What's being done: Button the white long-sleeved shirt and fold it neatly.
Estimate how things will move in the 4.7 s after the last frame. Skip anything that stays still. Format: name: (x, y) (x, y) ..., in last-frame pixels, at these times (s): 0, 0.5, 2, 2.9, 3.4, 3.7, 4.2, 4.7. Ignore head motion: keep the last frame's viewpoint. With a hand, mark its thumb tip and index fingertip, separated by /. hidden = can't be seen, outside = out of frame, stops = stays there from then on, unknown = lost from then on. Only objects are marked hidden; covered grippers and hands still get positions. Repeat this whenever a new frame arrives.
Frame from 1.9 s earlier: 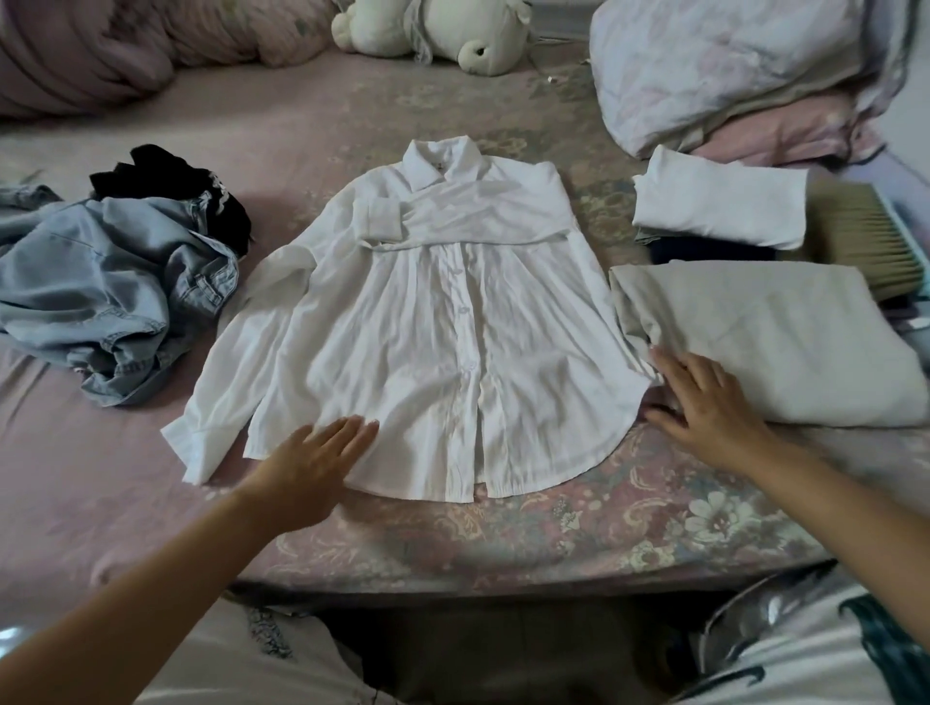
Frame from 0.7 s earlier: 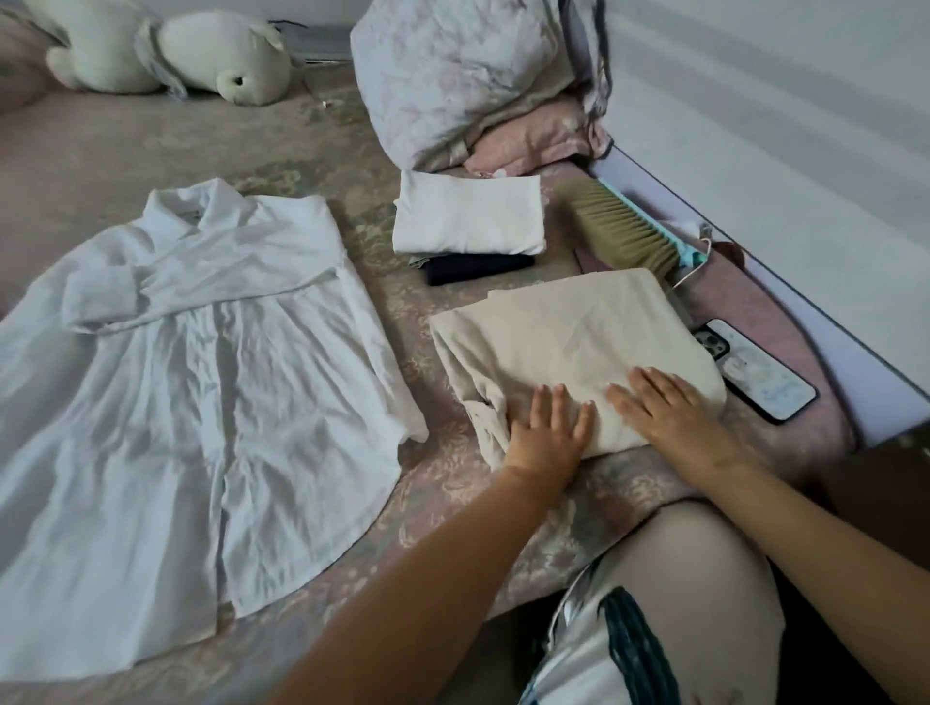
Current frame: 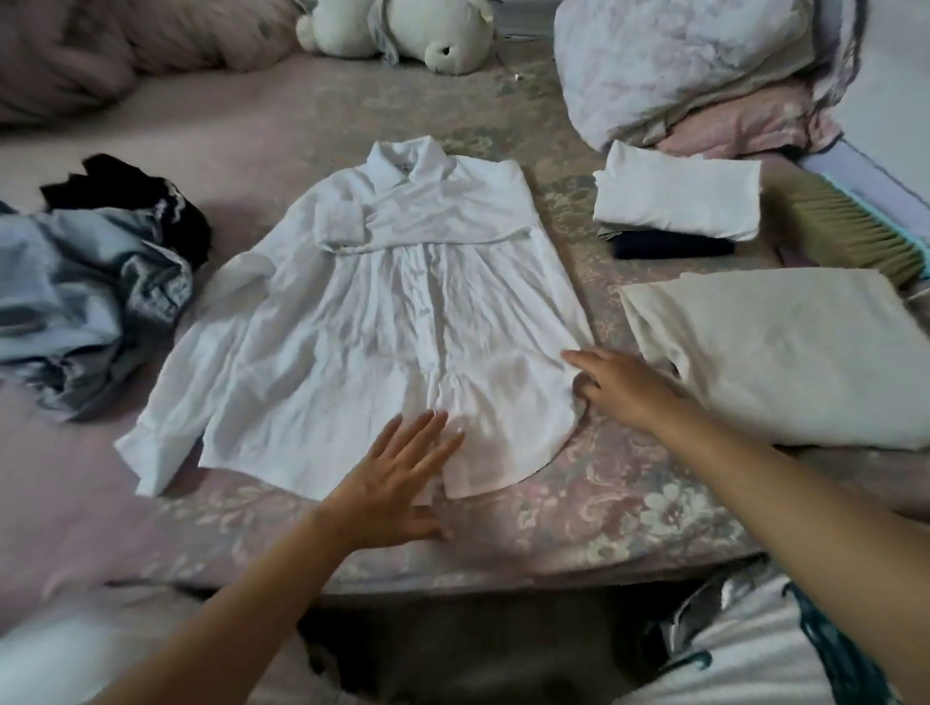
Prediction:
left hand: (456, 525)/(451, 436) (386, 439)/(386, 433) (382, 479)/(391, 478) (254, 474)/(255, 440) (206, 428)/(164, 421) (164, 357)/(174, 334) (347, 444)/(319, 389) (317, 453)/(307, 406)
right hand: (576, 378)/(565, 346) (664, 426)/(645, 387) (514, 454)/(483, 425) (399, 500)/(386, 467) (283, 463)/(280, 412) (311, 389)/(322, 365) (336, 396)/(345, 371) (346, 415)/(344, 388)

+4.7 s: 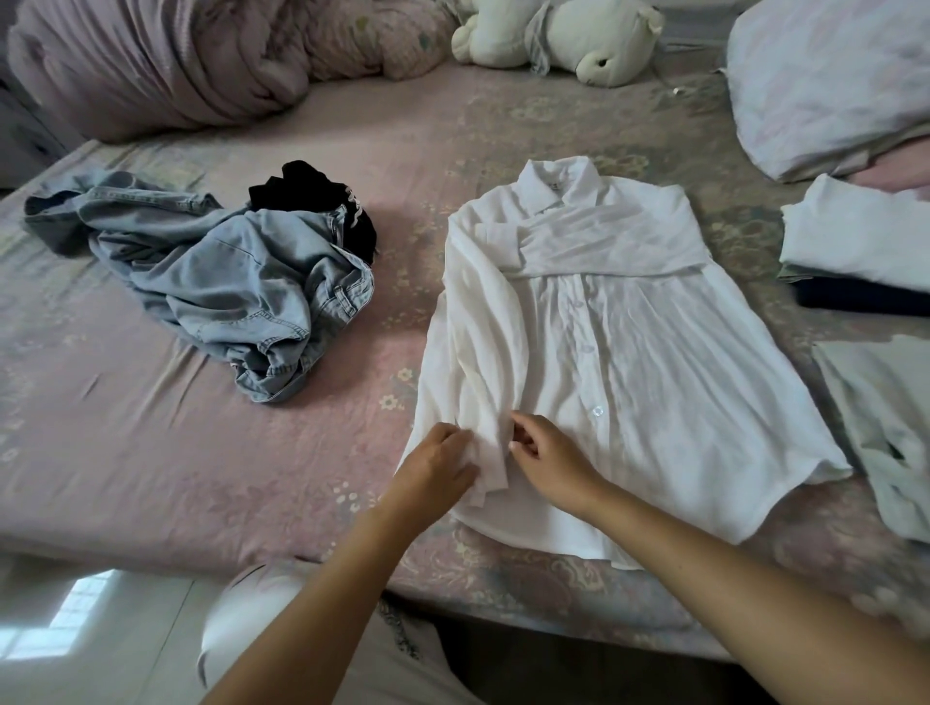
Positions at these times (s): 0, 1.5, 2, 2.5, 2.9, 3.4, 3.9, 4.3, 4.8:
white long-sleeved shirt: (584, 352) (587, 354) (571, 350) (559, 347) (567, 362) (567, 365) (563, 357) stops
left hand: (478, 473)/(469, 423) (193, 131)/(220, 153) unknown
right hand: (509, 441)/(504, 411) (400, 467)/(409, 432) (635, 151)/(621, 158) (730, 172)/(732, 167) (720, 212)/(709, 208) (623, 245)/(627, 227) (623, 248)/(628, 229) (658, 332)/(662, 309) (699, 433)/(709, 390)

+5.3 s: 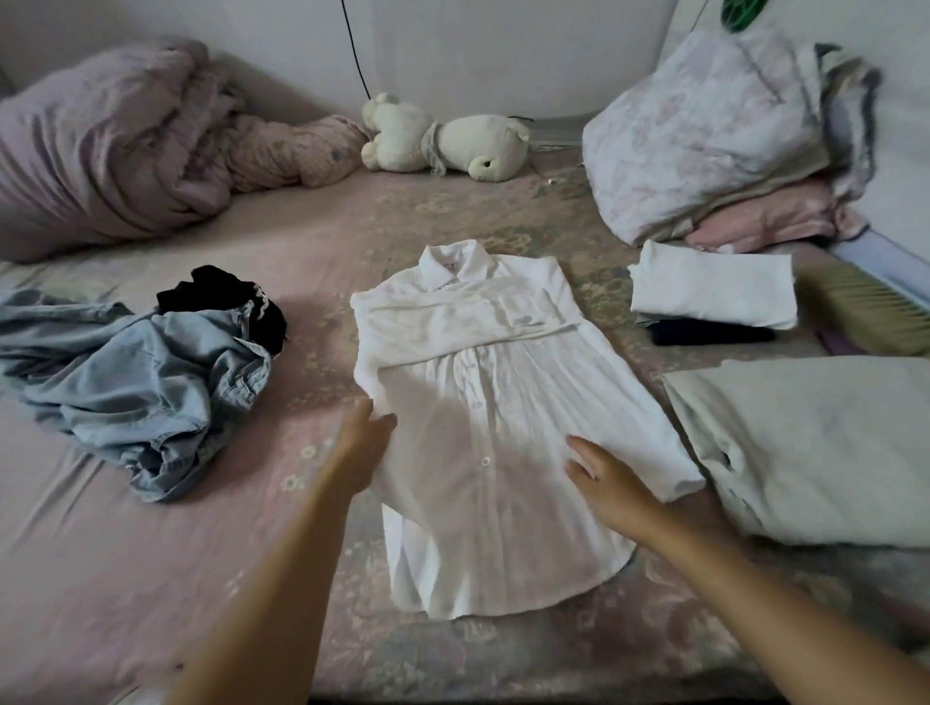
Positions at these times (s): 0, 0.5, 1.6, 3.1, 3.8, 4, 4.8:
white long-sleeved shirt: (494, 414) (521, 402) (525, 411) (516, 454) (504, 438) (510, 430) (506, 444)
left hand: (391, 419)/(393, 411) (676, 391)/(663, 390) (459, 499)/(436, 468) (506, 362)/(487, 343) (558, 343)/(534, 321) (588, 337)/(566, 322) (558, 398)/(548, 369)
right hand: (562, 458)/(564, 430) (685, 401)/(679, 387) (597, 545)/(576, 476) (489, 303)/(505, 299) (556, 286)/(558, 294) (558, 302)/(560, 308) (568, 322)/(571, 310)

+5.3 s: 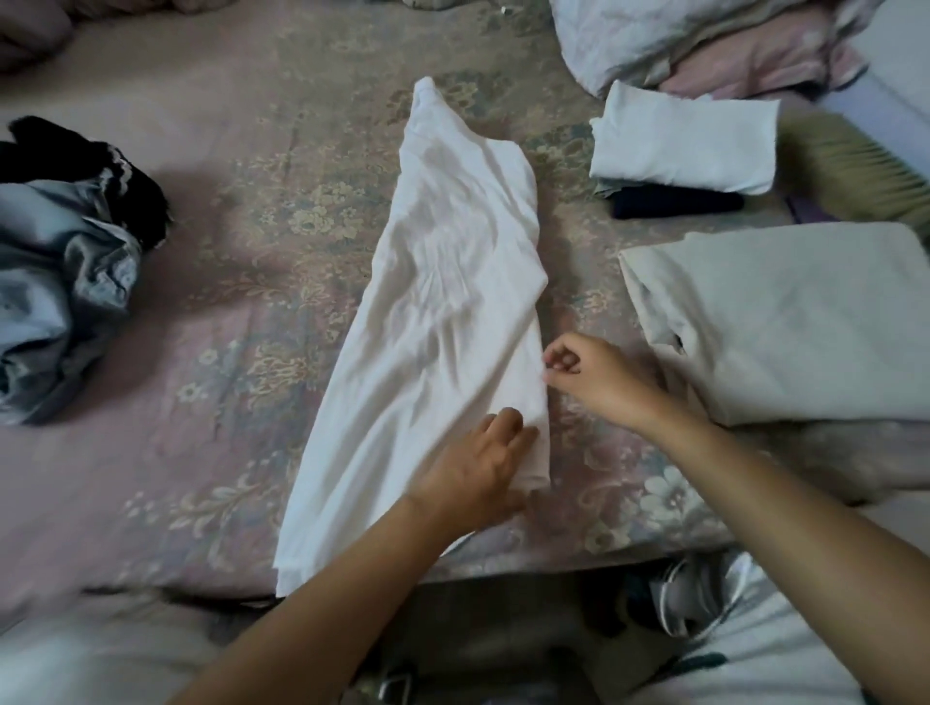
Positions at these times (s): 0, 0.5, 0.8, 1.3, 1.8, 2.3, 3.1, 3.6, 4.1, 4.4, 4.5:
white long-sleeved shirt: (443, 334) (437, 348) (435, 359) (439, 358) (436, 359) (450, 340) (477, 321) (461, 319) (465, 315) (470, 320) (466, 328)
left hand: (521, 502)/(518, 443) (501, 473)/(494, 476) (499, 525)/(494, 522) (330, 430)/(294, 415) (308, 448)/(298, 399) (444, 386)/(437, 364) (456, 291)/(443, 259) (433, 277)/(409, 241) (452, 218)/(439, 209) (457, 268)/(442, 235) (447, 258)/(437, 238)
right hand: (539, 372)/(541, 366) (533, 460)/(522, 440) (521, 503)/(513, 481) (552, 435)/(527, 438) (527, 477)/(525, 483) (484, 373)/(481, 331) (431, 164)/(447, 151) (442, 172)/(425, 166) (464, 184)/(454, 198) (457, 210)/(470, 203) (462, 217)/(473, 205)

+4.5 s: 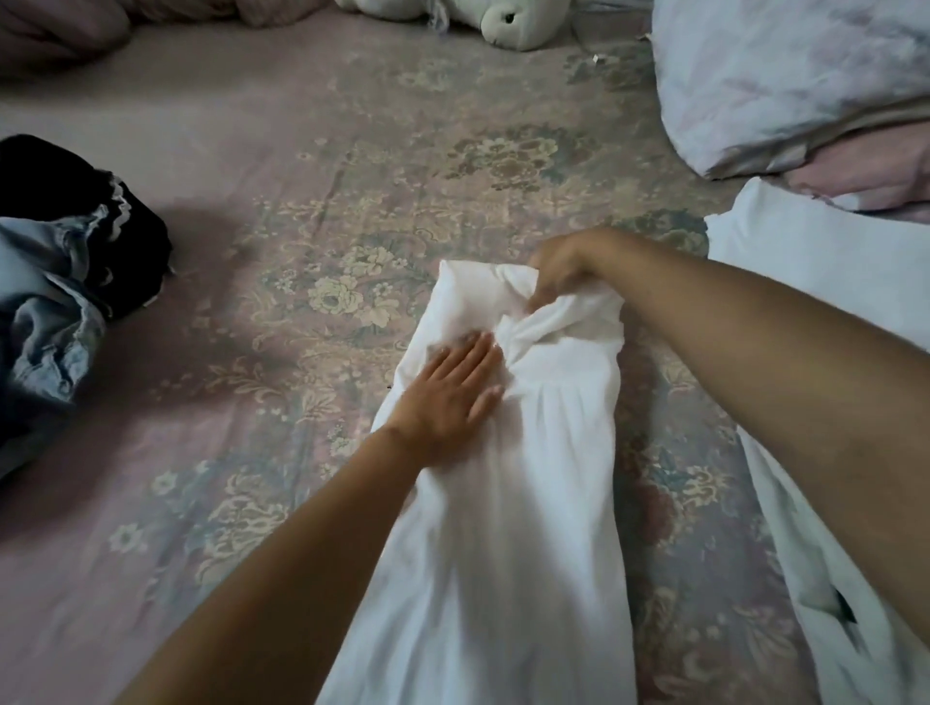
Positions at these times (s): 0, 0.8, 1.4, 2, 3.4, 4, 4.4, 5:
white long-sleeved shirt: (509, 472) (446, 639) (463, 601) (435, 522) (423, 606) (412, 532) (413, 553) (418, 537)
left hand: (499, 387)/(489, 344) (425, 517)/(432, 453) (452, 438)/(371, 372) (352, 387)/(320, 357) (392, 529)/(355, 421) (331, 601)/(335, 551) (406, 520)/(386, 444) (272, 478)/(280, 499)
right hand: (524, 323)/(539, 305) (503, 523)/(504, 501) (549, 465)/(616, 424) (479, 380)/(521, 350) (448, 542)/(467, 437) (515, 581)/(502, 519) (405, 539)/(421, 458) (515, 428)/(530, 442)

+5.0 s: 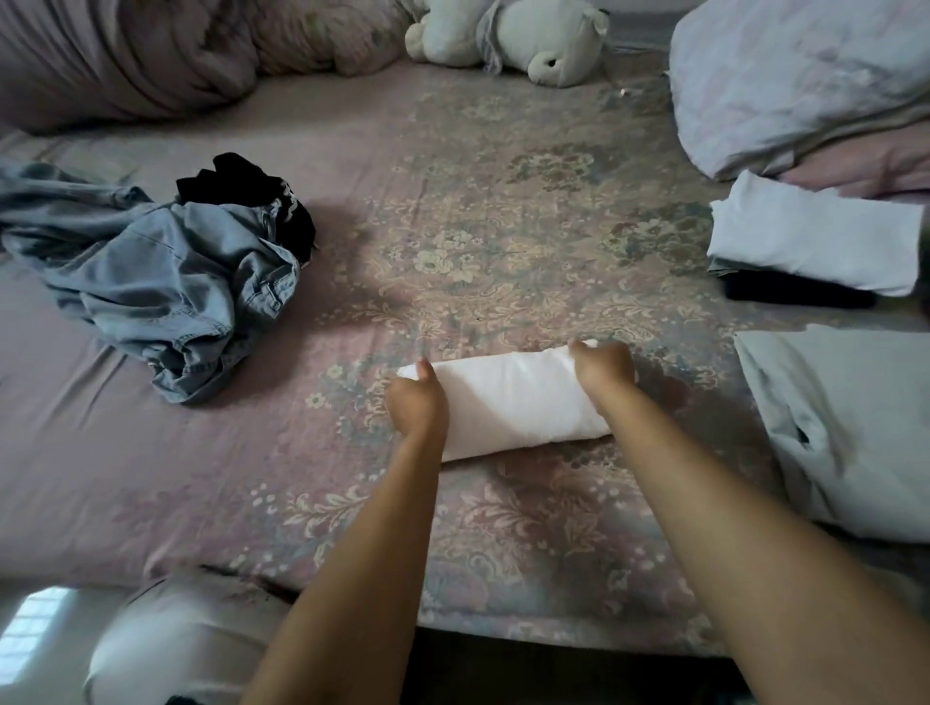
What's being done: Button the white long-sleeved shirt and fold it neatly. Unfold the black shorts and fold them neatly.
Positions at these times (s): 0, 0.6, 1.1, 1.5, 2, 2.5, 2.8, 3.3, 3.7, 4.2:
white long-sleeved shirt: (509, 403) (517, 392) (520, 399) (524, 400) (767, 252) (828, 220) (847, 218) (847, 218) hidden hidden
left hand: (414, 360)/(410, 384) (488, 375)/(477, 338) (491, 393)/(407, 363) (475, 392)/(441, 376) (673, 220)/(653, 233) (744, 173)/(724, 180) (820, 187)/(800, 157) (619, 259)/(578, 246) (353, 442)/(332, 414) (346, 441)/(322, 408)
right hand: (573, 334)/(582, 352) (536, 369)/(532, 327) (537, 392)/(600, 344) (553, 383)/(580, 354) (817, 199)/(830, 210) (909, 212)/(915, 219) (851, 198)/(868, 160) (688, 283)/(678, 270) (401, 389)/(397, 352) (304, 299)/(288, 295)

